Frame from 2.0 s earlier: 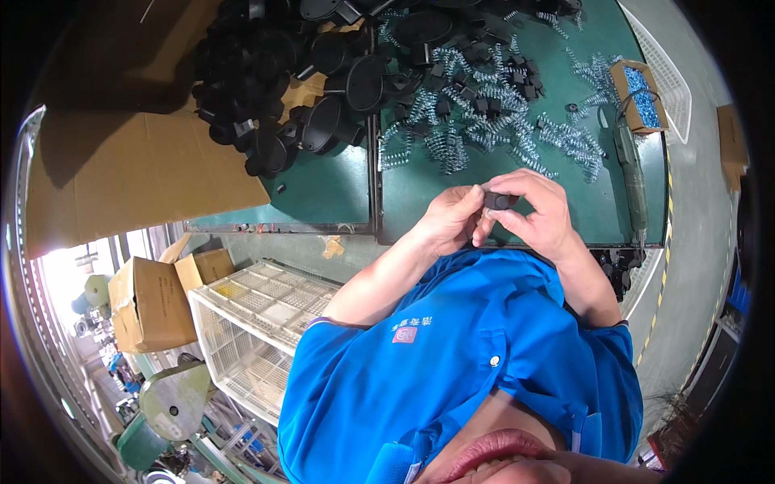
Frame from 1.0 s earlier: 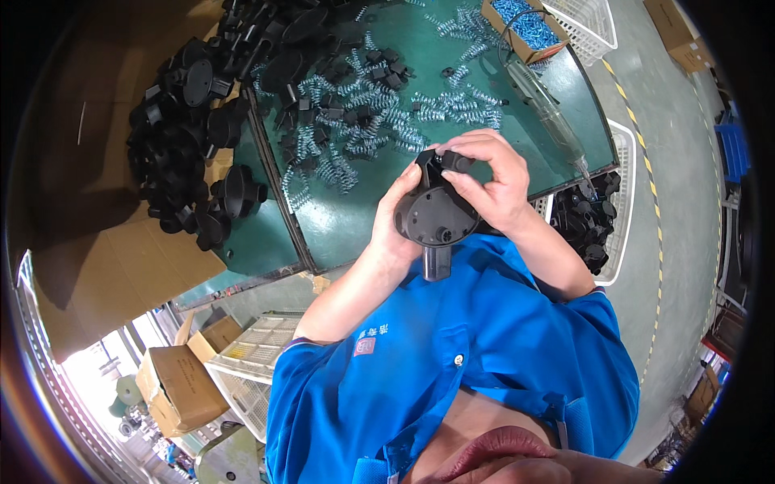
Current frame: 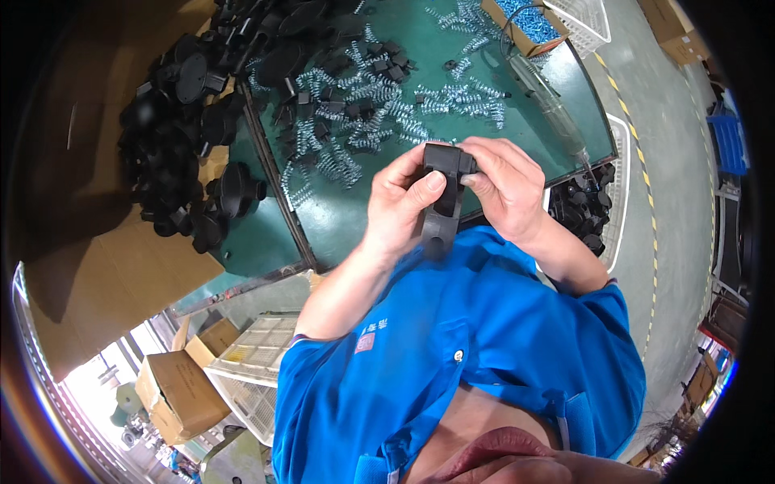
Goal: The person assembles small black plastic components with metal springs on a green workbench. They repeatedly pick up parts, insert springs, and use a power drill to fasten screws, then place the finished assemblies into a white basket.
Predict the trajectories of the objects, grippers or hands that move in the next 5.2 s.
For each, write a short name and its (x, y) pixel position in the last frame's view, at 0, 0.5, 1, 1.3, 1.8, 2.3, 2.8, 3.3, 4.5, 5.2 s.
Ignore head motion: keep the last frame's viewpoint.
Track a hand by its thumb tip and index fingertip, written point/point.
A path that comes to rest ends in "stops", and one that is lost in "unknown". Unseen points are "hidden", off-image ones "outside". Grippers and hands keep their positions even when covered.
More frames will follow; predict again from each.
electric screwdriver: (549, 105) (549, 105) (546, 87) (622, 144) (597, 149) (586, 169) (576, 146) (518, 87) (531, 94) (531, 94)
black round plastic housing: (441, 200) (454, 177) (443, 182) (440, 181) (437, 182) (437, 181) (437, 182) (495, 212) hidden hidden
small black plastic cap: (466, 162) (471, 170) (477, 175) (480, 174) (481, 176) (485, 176) (485, 176) (516, 176) hidden hidden
left hand: (443, 179)/(449, 154) (471, 187)/(470, 160) (471, 193)/(474, 164) (472, 194)/(477, 164) (474, 194)/(479, 168) (475, 189)/(479, 172) (481, 191)/(477, 170) (490, 155)/(514, 176) (382, 154)/(380, 143) (443, 187)/(450, 172)
right hand: (459, 180)/(465, 153) (486, 180)/(497, 163) (545, 117)/(562, 86) (584, 151)/(580, 109) (555, 165)/(555, 111) (512, 189)/(532, 123) (493, 175)/(506, 105) (527, 121)/(537, 86) (541, 30)/(544, 27) (539, 30)/(547, 20)

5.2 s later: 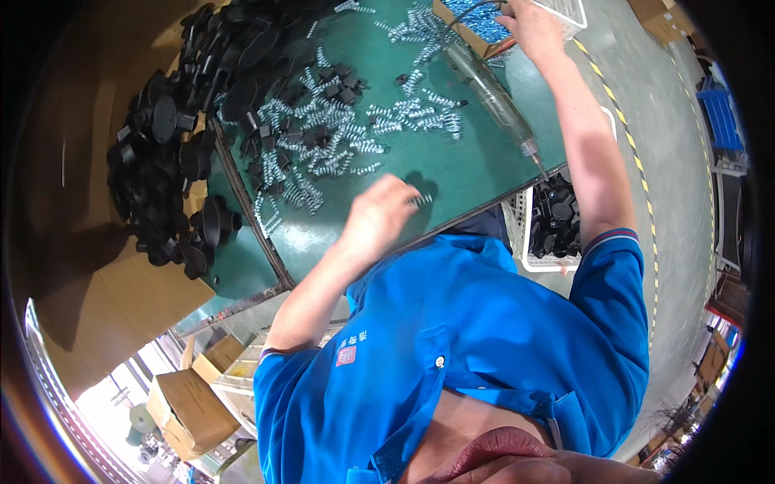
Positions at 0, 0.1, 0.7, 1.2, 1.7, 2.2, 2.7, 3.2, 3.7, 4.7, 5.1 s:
black round plastic housing: (216, 223) (216, 223) (216, 223) (216, 223) (216, 223) (216, 223) (216, 223) (216, 223) (216, 223) (217, 218) (386, 209)
small black plastic cap: hidden hidden hidden hidden hidden hidden (475, 106) (485, 152) (452, 178) (403, 166) (486, 149)
metal coil spring: (420, 200) (438, 207) (503, 164) (551, 131) (534, 125) (388, 207) (484, 178) (462, 154) (438, 184) (389, 177) (469, 155)
left hand: (407, 204)/(411, 189) (425, 209)/(431, 197) (531, 128)/(538, 117) (540, 142)/(548, 130) (524, 135)/(522, 122) (381, 217)/(383, 204) (473, 181)/(475, 173) (448, 165)/(451, 157) (434, 177)/(450, 182) (240, 230)/(223, 213) (374, 270)/(369, 252)
right hand: (500, 26)/(507, 14) (502, 24)/(510, 14) (542, 55)/(544, 48) (551, 193)/(548, 187) (567, 164)/(575, 150) (371, 74)/(368, 68) (467, 116)/(458, 93) (482, 167)/(484, 141) (443, 204)/(464, 168) (401, 178)/(390, 158) (481, 160)/(479, 136)

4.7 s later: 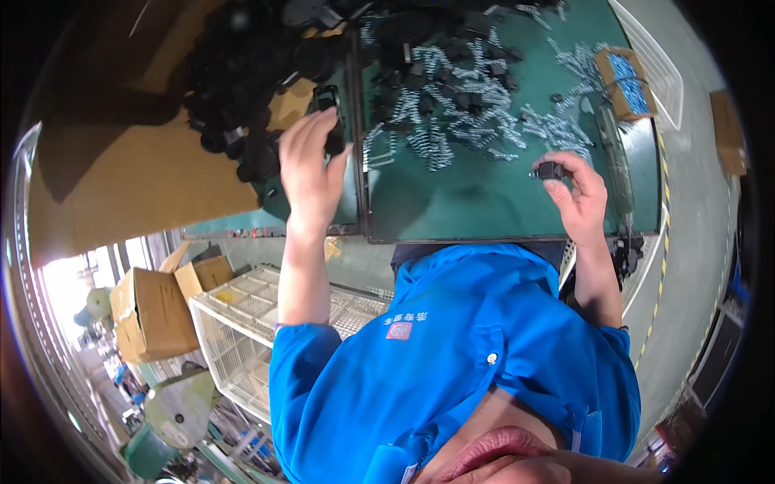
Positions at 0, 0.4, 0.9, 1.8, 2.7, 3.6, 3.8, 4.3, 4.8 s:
electric screwdriver: (616, 163) (616, 163) (616, 163) (616, 163) (616, 163) (671, 216) (671, 215) (674, 223) (666, 220)
black round plastic housing: (329, 123) (507, 200) (540, 197) (551, 211) (524, 194) stops
small black plastic cap: (551, 171) (606, 192) (593, 201) (574, 187) (555, 199) stops
metal coil spring: (534, 173) (592, 189) (582, 195) hidden hidden hidden hidden hidden hidden
left hand: (347, 149)/(344, 121) (469, 251)/(476, 232) (549, 196)/(549, 171) (556, 194)/(559, 174) (544, 213)/(557, 187) stops
right hand: (544, 180)/(544, 158) (600, 199)/(604, 179) (584, 208)/(594, 192) (570, 203)/(583, 180) (604, 177)/(626, 158) (652, 222)/(653, 173) (645, 217)/(649, 170) (641, 224)/(655, 163) (625, 216)/(642, 163)

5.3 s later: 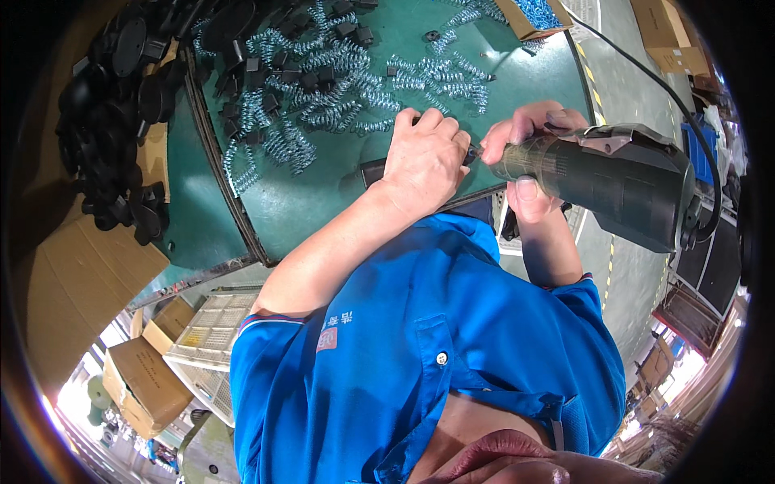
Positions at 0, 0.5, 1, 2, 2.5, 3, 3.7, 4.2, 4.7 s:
electric screwdriver: (593, 179) (606, 85) (508, 58) (517, 66) (517, 66) (517, 66) (511, 78) stops
black round plastic housing: (414, 162) (412, 159) (464, 207) hidden hidden hidden hidden hidden hidden
small black plastic cap: (469, 155) (462, 149) (496, 164) hidden hidden hidden hidden hidden hidden
small blue screw: (469, 150) (465, 148) (498, 166) hidden hidden hidden hidden hidden hidden
left hand: (463, 170)/(459, 147) (453, 168)/(456, 139) (464, 138)/(498, 163) (428, 124)/(434, 111) (462, 172)/(473, 161) (539, 145)/(542, 135) (521, 142)/(535, 138) (527, 143)/(538, 138) (538, 147)/(545, 140)
right hand: (495, 191)/(532, 112) (550, 112)/(553, 56) (509, 112)/(519, 76) (545, 21)/(541, 12) outside (536, 0)/outside (573, 92)/(567, 78) (542, 180)/(542, 169) (547, 176)/(554, 168)

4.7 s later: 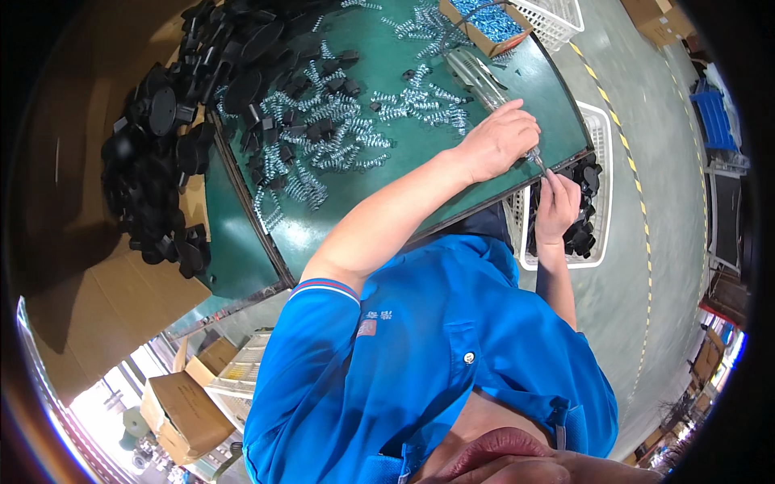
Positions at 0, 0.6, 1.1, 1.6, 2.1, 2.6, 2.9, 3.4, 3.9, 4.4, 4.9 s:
black round plastic housing: (243, 92) (243, 92) (243, 92) (243, 92) (243, 92) (243, 92) (261, 84) (365, 205) (395, 200) (407, 209) (416, 218)
small black plastic cap: hidden hidden (434, 149) (443, 171) (393, 172) (416, 153) (446, 151) (467, 156) (453, 165) (427, 173) (430, 173)
metal coil spring: hidden (391, 171) (414, 157) (425, 176) (378, 179) (399, 162) (427, 157) (451, 161) (433, 164) hidden hidden
left hand: (526, 153)/(530, 145) (386, 177)/(391, 158) (400, 166)/(397, 156) (416, 171)/(422, 165) (367, 172)/(381, 174) (261, 89)/(223, 97) (267, 77)/(232, 70) (397, 253)/(398, 216) (402, 185)/(401, 154) (401, 192)/(405, 157) (399, 185)/(414, 163)
right hand: (546, 180)/(550, 170) (365, 59)/(357, 42) (441, 144)/(424, 145) (455, 176)/(439, 128) (389, 188)/(383, 162) (411, 167)/(411, 145) (440, 164)/(439, 142) (460, 167)/(461, 148) (439, 177)/(446, 154) (429, 188)/(429, 162) (438, 187)/(436, 161)

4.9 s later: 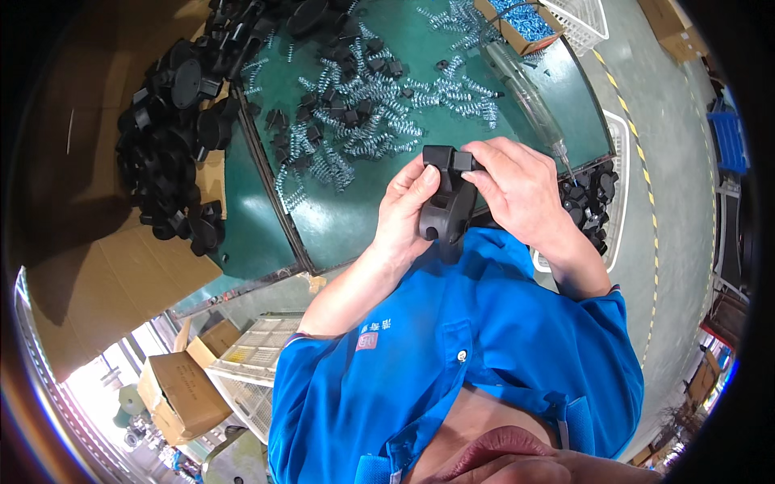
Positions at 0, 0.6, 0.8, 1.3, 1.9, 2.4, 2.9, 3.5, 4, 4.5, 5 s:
electric screwdriver: (526, 97) (526, 97) (526, 97) (526, 97) (526, 97) (526, 97) (593, 100) (584, 136) (565, 144) (548, 101) (490, 64)
black round plastic housing: (446, 206) (463, 193) (457, 181) (453, 192) (424, 172) (423, 175) (422, 178) (419, 179) (422, 179) (423, 180) (486, 211)
small black plastic cap: (464, 161) (484, 163) (486, 166) (482, 164) (466, 169) (463, 167) (465, 169) (468, 169) (471, 169) (470, 169) (505, 168)
small blue screw: (573, 180) (573, 180) (573, 180) (573, 180) (573, 180) (550, 178) (523, 175) (471, 162) hidden hidden hidden
left hand: (431, 171)/(446, 151) (464, 177)/(466, 151) (469, 175)/(468, 152) (466, 173)/(466, 152) (458, 185)/(457, 156) (457, 185)/(457, 155) (458, 185)/(461, 157) (463, 186)/(463, 160) (468, 185)/(463, 165) (460, 179)/(461, 160) (474, 152)/(503, 168)
right hand: (470, 176)/(470, 150) (481, 175)/(486, 150) (479, 175)/(486, 151) (484, 175)/(487, 148) (477, 181)/(487, 175) (507, 102)/(526, 70) (545, 127)/(554, 81) (526, 152)/(532, 111) (477, 178)/(506, 92) (467, 140)/(492, 76) (503, 109)/(503, 71)

